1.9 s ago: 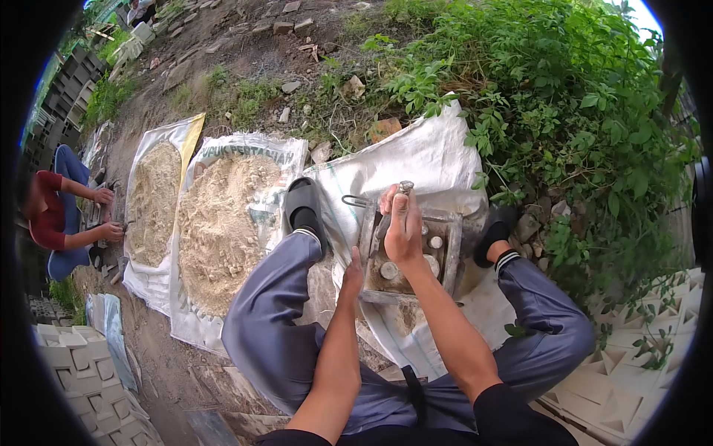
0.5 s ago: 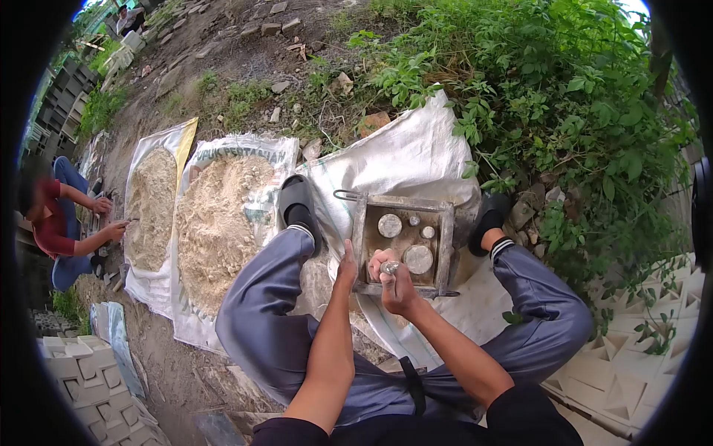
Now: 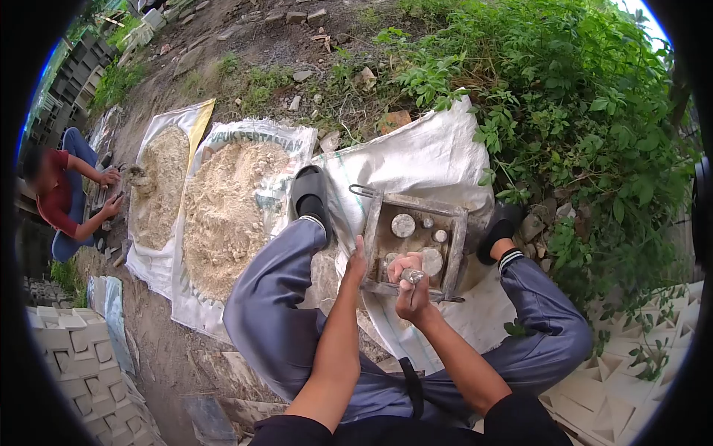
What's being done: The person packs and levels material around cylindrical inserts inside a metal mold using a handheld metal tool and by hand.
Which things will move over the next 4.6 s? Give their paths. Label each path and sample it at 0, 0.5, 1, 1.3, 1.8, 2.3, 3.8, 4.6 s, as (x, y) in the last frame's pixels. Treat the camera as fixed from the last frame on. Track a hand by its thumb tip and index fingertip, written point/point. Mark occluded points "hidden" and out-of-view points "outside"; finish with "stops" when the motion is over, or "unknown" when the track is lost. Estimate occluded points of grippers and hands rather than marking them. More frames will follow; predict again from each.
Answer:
metal hammer-like tamping tool: (408, 275) (418, 277) (426, 279) (418, 277) (425, 279) (430, 282) (468, 254) (455, 300)
right hand: (399, 281)/(392, 277) (404, 277)/(400, 272) (404, 279)/(401, 272) (419, 282)/(411, 271) (412, 278)/(406, 270) (404, 269)/(401, 268) (535, 237)/(514, 246) (477, 249)/(477, 252)

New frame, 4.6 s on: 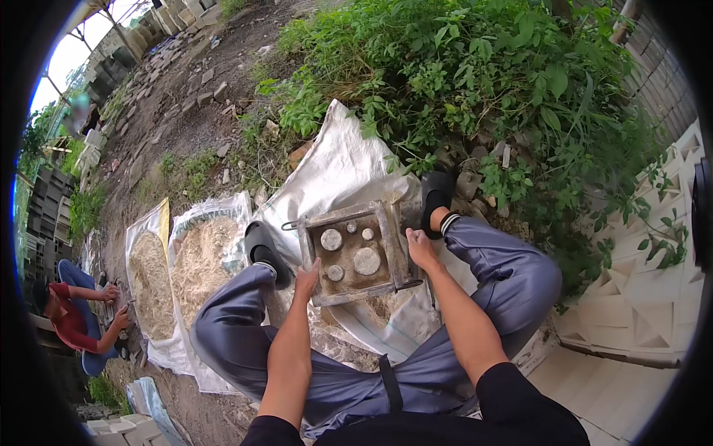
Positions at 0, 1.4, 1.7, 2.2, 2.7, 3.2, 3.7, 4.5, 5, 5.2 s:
metal hammer-like tamping tool: (430, 288) (430, 288) (430, 288) (429, 282) (427, 275) (433, 279) (418, 224) (389, 240) (388, 240) (399, 244)
left hand: (322, 259)/(307, 266) (318, 272)/(318, 271) (316, 266)/(318, 262) (319, 264)/(298, 260) (400, 272)/(400, 261) (398, 286)/(405, 270) (331, 258)/(334, 247) (352, 293)/(323, 275) (323, 276)/(292, 275) (346, 273)/(329, 253)
right hand: (406, 231)/(415, 232) (381, 241)/(387, 227) (380, 241)/(385, 230) (378, 246)/(395, 233) (427, 266)/(425, 263) (430, 274)/(441, 264) (408, 230)/(414, 243) (363, 244)/(367, 260) (377, 231)/(380, 252) (386, 226)/(390, 249)

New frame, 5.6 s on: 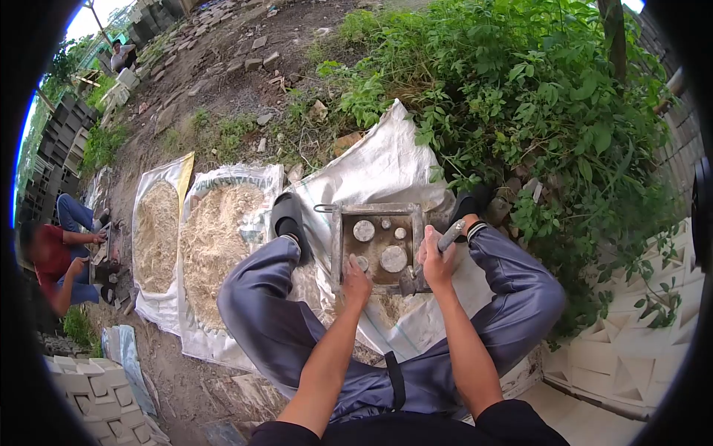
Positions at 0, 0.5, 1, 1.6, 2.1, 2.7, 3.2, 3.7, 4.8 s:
metal hammer-like tamping tool: (435, 251) (442, 244) (459, 245) (455, 241) (454, 238) (451, 240) (448, 242) (451, 243) (410, 183)
left hand: (371, 274)/(352, 254) (375, 264)/(353, 256) (386, 276)/(380, 254) (378, 243)/(371, 238) (395, 220)/(389, 216) (407, 246)/(395, 225) (397, 252)/(404, 232) (402, 258)/(407, 247) (384, 245)/(365, 220)
right hand: (431, 227)/(428, 253) (437, 223)/(437, 247) (455, 223)/(450, 246) (454, 219)/(448, 238) (452, 216)/(446, 237) (454, 215)/(452, 238) (452, 215)/(451, 238) (455, 217)/(449, 238) (399, 167)/(410, 190)

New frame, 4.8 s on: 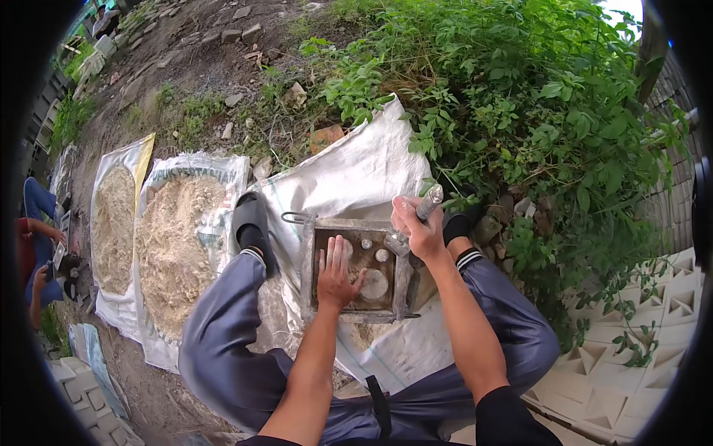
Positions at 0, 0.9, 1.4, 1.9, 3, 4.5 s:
metal hammer-like tamping tool: (414, 221) (407, 232) (341, 223) (343, 238) (415, 232) (370, 222)
left hand: (364, 270)/(343, 240) (369, 289)/(364, 262) (367, 282)/(346, 252) (363, 288)/(349, 264) (366, 281)/(349, 253) (366, 281)/(349, 254)
right hand: (401, 197)/(411, 227) (399, 212)/(394, 231) (324, 206)/(332, 223) (324, 215)/(331, 232) (431, 222)/(404, 217) (370, 204)/(358, 222)

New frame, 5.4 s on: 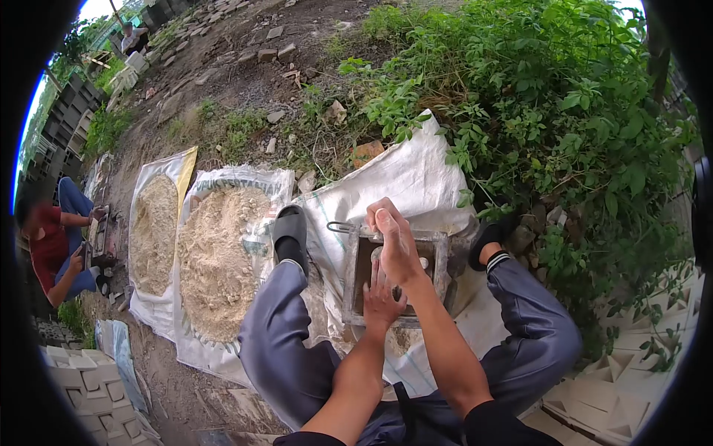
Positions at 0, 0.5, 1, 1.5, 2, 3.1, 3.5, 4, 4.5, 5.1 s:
metal hammer-like tamping tool: (384, 227) (369, 232) (437, 239) (457, 238) (455, 235) (459, 243) (459, 239) (456, 246) (474, 276) (463, 318)
right hand: (383, 209)/(375, 224) (357, 218)/(352, 225) (436, 233)/(430, 238) (465, 224)/(453, 231) (462, 225)/(451, 230) (467, 225)/(448, 234) (475, 221)/(453, 234) (461, 240)/(452, 242) (489, 268)/(466, 278) (481, 300)/(456, 309)

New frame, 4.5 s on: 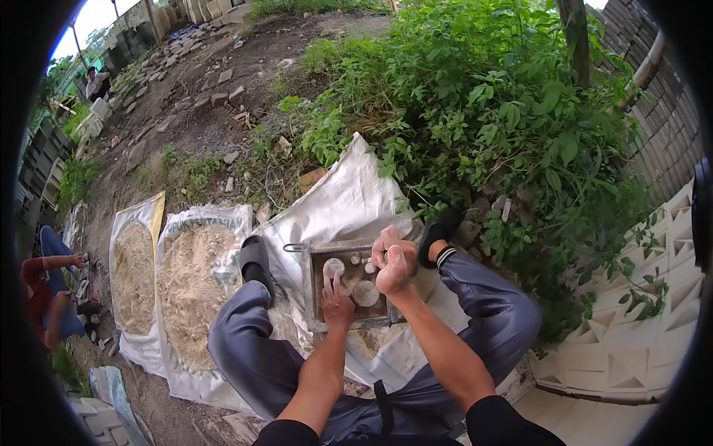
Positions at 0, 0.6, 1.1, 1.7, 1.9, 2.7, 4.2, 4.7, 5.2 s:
metal hammer-like tamping tool: (387, 256) (391, 297) (395, 289) (392, 280) (393, 280) (392, 280) (367, 305) (336, 310) (326, 306)
left hand: (345, 293)/(335, 273) (338, 308)/(327, 292) (344, 300)/(349, 291) (326, 285)/(328, 281) (319, 291)/(323, 277) (334, 290)/(328, 292) (317, 296)/(301, 296) (310, 296)/(307, 299) (303, 292)/(312, 294)
right hand: (393, 246)/(385, 261) (399, 276)/(387, 291) (399, 263)/(388, 277) (396, 253)/(386, 270) (396, 251)/(386, 269) (392, 248)/(382, 266) (377, 290)/(371, 307) (332, 301)/(338, 316) (326, 290)/(331, 308)

